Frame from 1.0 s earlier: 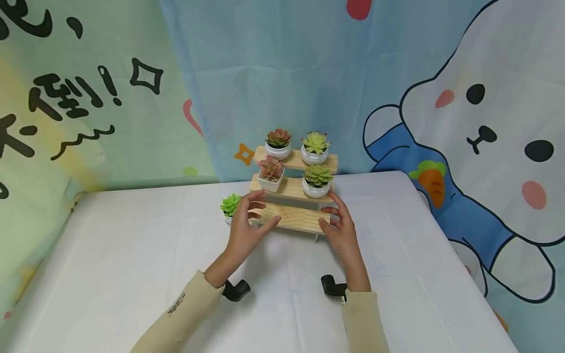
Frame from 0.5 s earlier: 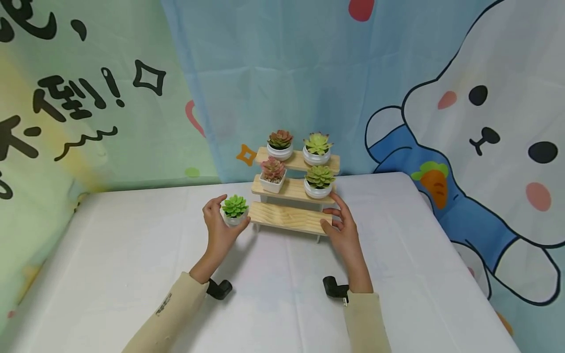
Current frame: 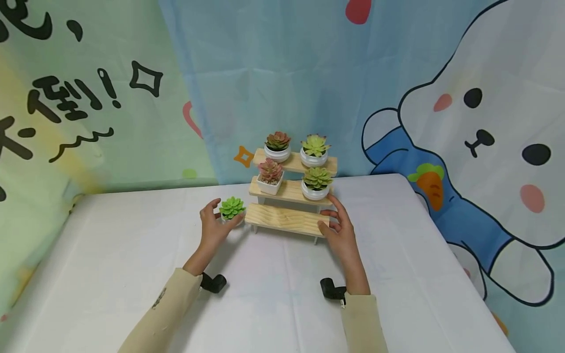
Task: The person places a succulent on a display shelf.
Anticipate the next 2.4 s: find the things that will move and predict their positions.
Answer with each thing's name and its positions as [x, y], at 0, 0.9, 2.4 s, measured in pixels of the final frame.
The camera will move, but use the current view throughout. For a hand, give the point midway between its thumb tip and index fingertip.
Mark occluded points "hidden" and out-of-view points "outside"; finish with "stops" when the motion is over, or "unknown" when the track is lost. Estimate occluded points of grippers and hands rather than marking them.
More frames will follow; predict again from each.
bright green succulent in white pot: [231, 211] [231, 210] [258, 210]
left hand: [254, 205] [257, 208] [281, 207]

